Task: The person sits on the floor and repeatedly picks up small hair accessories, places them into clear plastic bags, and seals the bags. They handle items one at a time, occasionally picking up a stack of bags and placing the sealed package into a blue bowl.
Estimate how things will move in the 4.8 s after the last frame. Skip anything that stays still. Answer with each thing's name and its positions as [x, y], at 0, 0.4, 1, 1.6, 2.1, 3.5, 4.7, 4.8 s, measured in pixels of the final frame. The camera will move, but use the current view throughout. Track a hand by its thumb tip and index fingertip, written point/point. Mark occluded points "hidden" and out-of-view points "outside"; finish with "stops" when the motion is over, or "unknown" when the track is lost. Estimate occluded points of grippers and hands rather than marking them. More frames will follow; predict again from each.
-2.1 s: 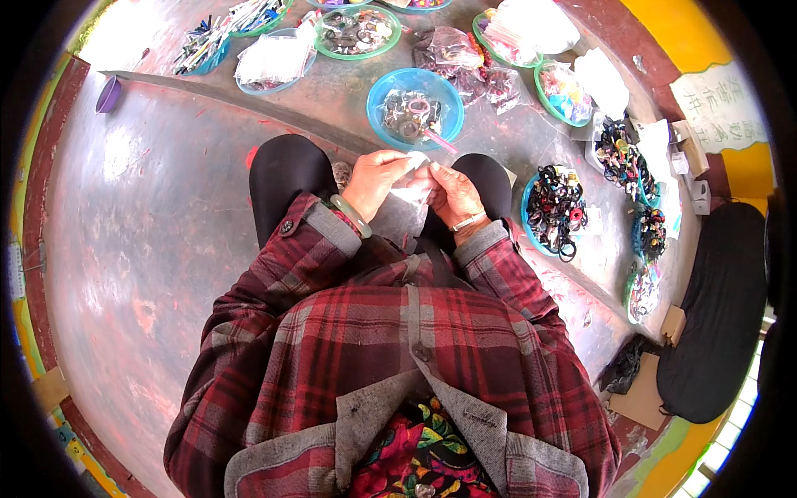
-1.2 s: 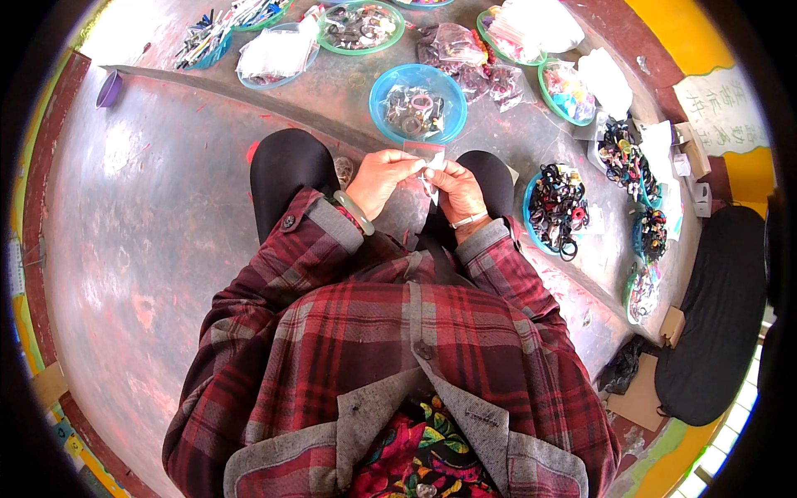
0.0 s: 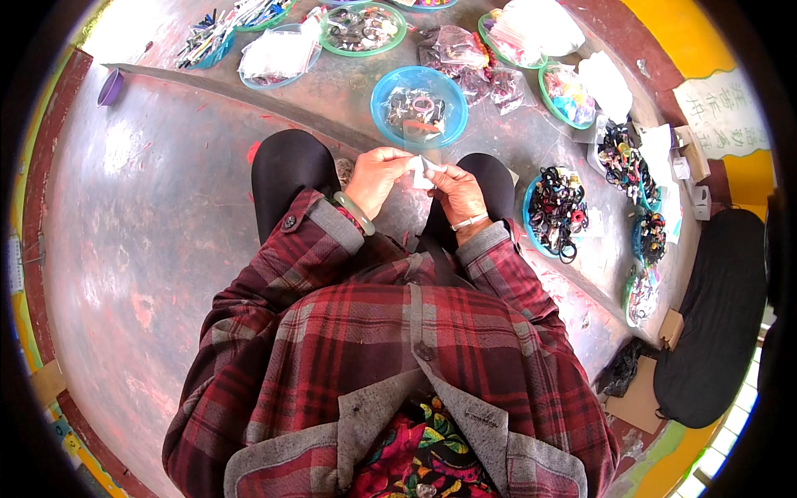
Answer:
small clear plastic bag with red strip: [421, 156] [421, 153] [425, 144] [423, 150] [416, 152] [426, 166] [427, 177] [428, 176]
left hand: [412, 159]/[415, 160] [416, 159]/[421, 161] [412, 158]/[416, 160] [417, 162]/[416, 161] [423, 160]/[429, 166] [417, 162]/[426, 165] [421, 179]/[418, 179] [421, 179]/[419, 179]

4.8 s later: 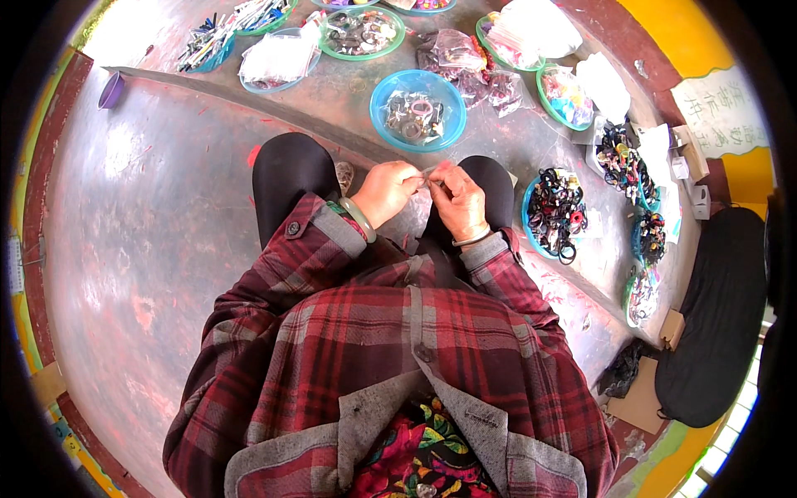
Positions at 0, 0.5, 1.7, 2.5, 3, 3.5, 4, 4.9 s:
right hand: [432, 186]/[434, 176] [439, 181]/[438, 175] [444, 191]/[436, 183] [425, 198]/[421, 193] [426, 195]/[426, 192] [544, 200]/[546, 189] [566, 255]/[564, 255] [595, 228]/[593, 227]

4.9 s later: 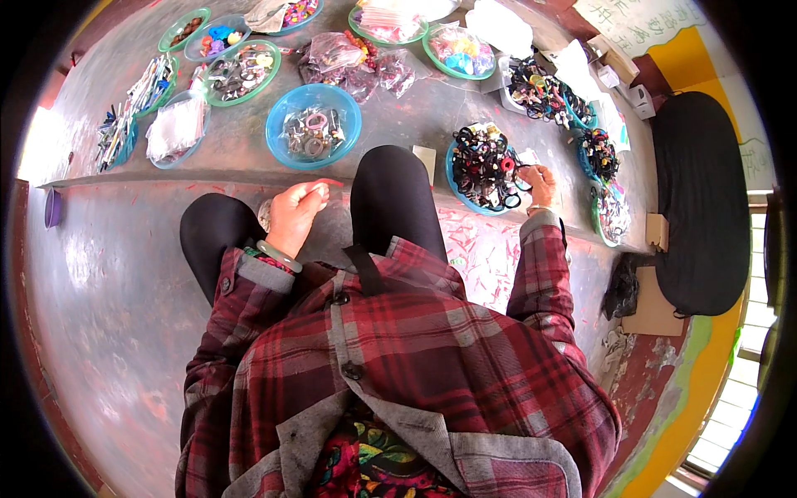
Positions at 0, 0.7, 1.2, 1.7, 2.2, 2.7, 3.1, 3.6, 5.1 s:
small clear plastic bag with red strip: [326, 193] [327, 194] [347, 208] [339, 206] [338, 208] [327, 195] [334, 195] [338, 201] [341, 211]
black hair tie with charm: [524, 178] [528, 165] [442, 161] [369, 190] [370, 189] [360, 170] [373, 159] [342, 171] [348, 178]
left hand: [320, 190]/[327, 184] [321, 189]/[327, 185] [337, 204]/[349, 195] [335, 201]/[348, 196] [333, 200]/[346, 196] [315, 187]/[329, 181] [327, 191]/[338, 190] [333, 196]/[339, 198] [330, 191]/[348, 192]
right hand: [532, 168]/[530, 167] [533, 165]/[535, 162] [470, 152]/[465, 149] [390, 179]/[378, 178] [387, 175]/[375, 160] [357, 200]/[353, 178] [377, 174]/[376, 168] [362, 192]/[356, 185] [360, 196]/[351, 191]

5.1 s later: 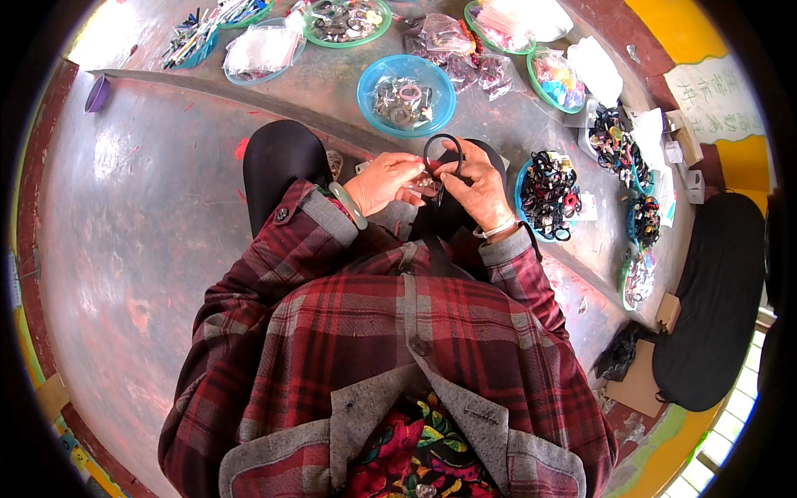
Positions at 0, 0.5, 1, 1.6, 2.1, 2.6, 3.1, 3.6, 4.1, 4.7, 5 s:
black hair tie with charm: [442, 157] [444, 174] [438, 159] [435, 171] [429, 177] [422, 184] [420, 189] [420, 182] stops
left hand: [420, 162]/[435, 170] [422, 167]/[434, 173] [415, 151]/[431, 154] [422, 162]/[437, 170] [421, 160]/[434, 166] [420, 162]/[436, 169] [422, 166]/[435, 173] [413, 149]/[432, 153] stops
right hand: [447, 179]/[441, 171] [433, 193]/[427, 183] [443, 183]/[443, 163] [440, 180]/[436, 171] [445, 170]/[445, 158] [443, 178]/[436, 168] [429, 190]/[420, 182] [440, 171]/[438, 160] [434, 178]/[431, 161] stops

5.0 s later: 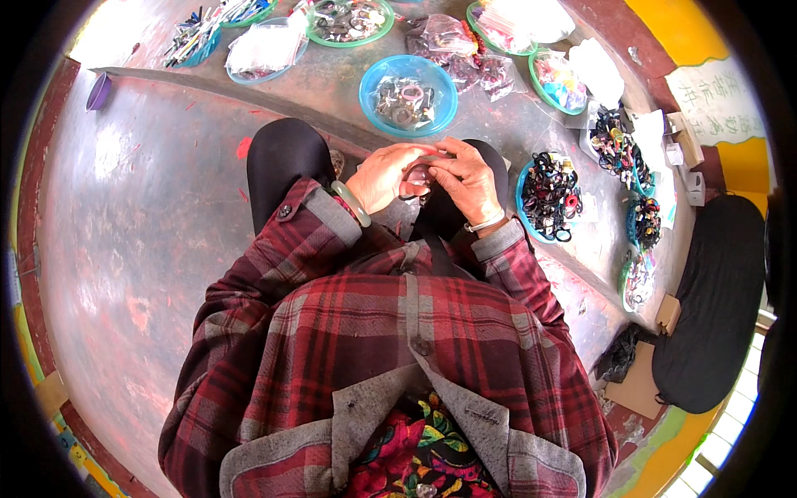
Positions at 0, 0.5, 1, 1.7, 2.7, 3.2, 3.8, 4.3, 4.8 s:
left hand: [417, 150]/[435, 152] [420, 174]/[434, 154] [417, 154]/[434, 154] [422, 157]/[435, 159] [420, 159]/[432, 161] [415, 148]/[431, 152] stops
right hand: [435, 175]/[432, 162] [431, 180]/[428, 163] [436, 174]/[434, 165] [436, 168]/[438, 166] [436, 169]/[442, 169] [440, 167]/[440, 157] [443, 161]/[440, 160] [441, 163]/[439, 163] [447, 160]/[443, 161]

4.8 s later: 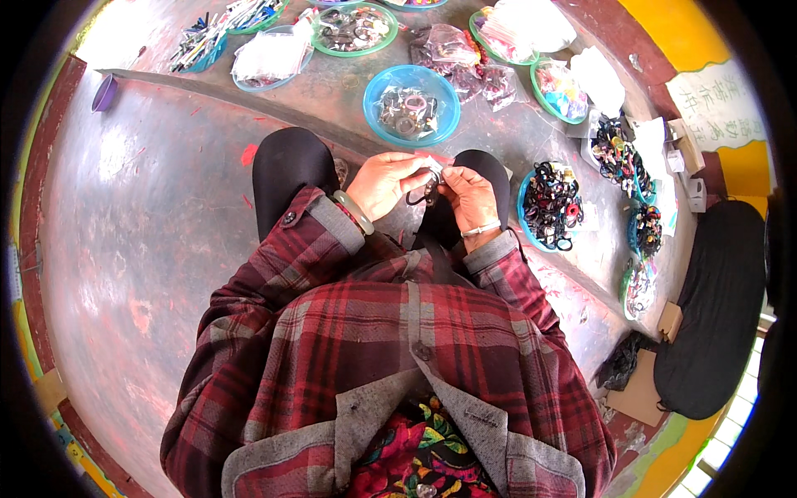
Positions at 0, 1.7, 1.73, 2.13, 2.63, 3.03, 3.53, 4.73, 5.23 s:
left hand: [417, 158]/[429, 159] [421, 186]/[432, 177] [421, 187]/[432, 178] [421, 185]/[431, 177] [420, 186]/[431, 177] [420, 186]/[431, 179] [420, 167]/[425, 164] [420, 179]/[432, 169] [416, 161]/[426, 161]
right hand: [450, 170]/[445, 171] [434, 179]/[435, 178] [434, 180]/[435, 178] [432, 179]/[435, 178] [433, 180]/[434, 178] [434, 179]/[435, 178] [440, 174]/[440, 167] [437, 175]/[438, 174] [451, 168]/[450, 168]

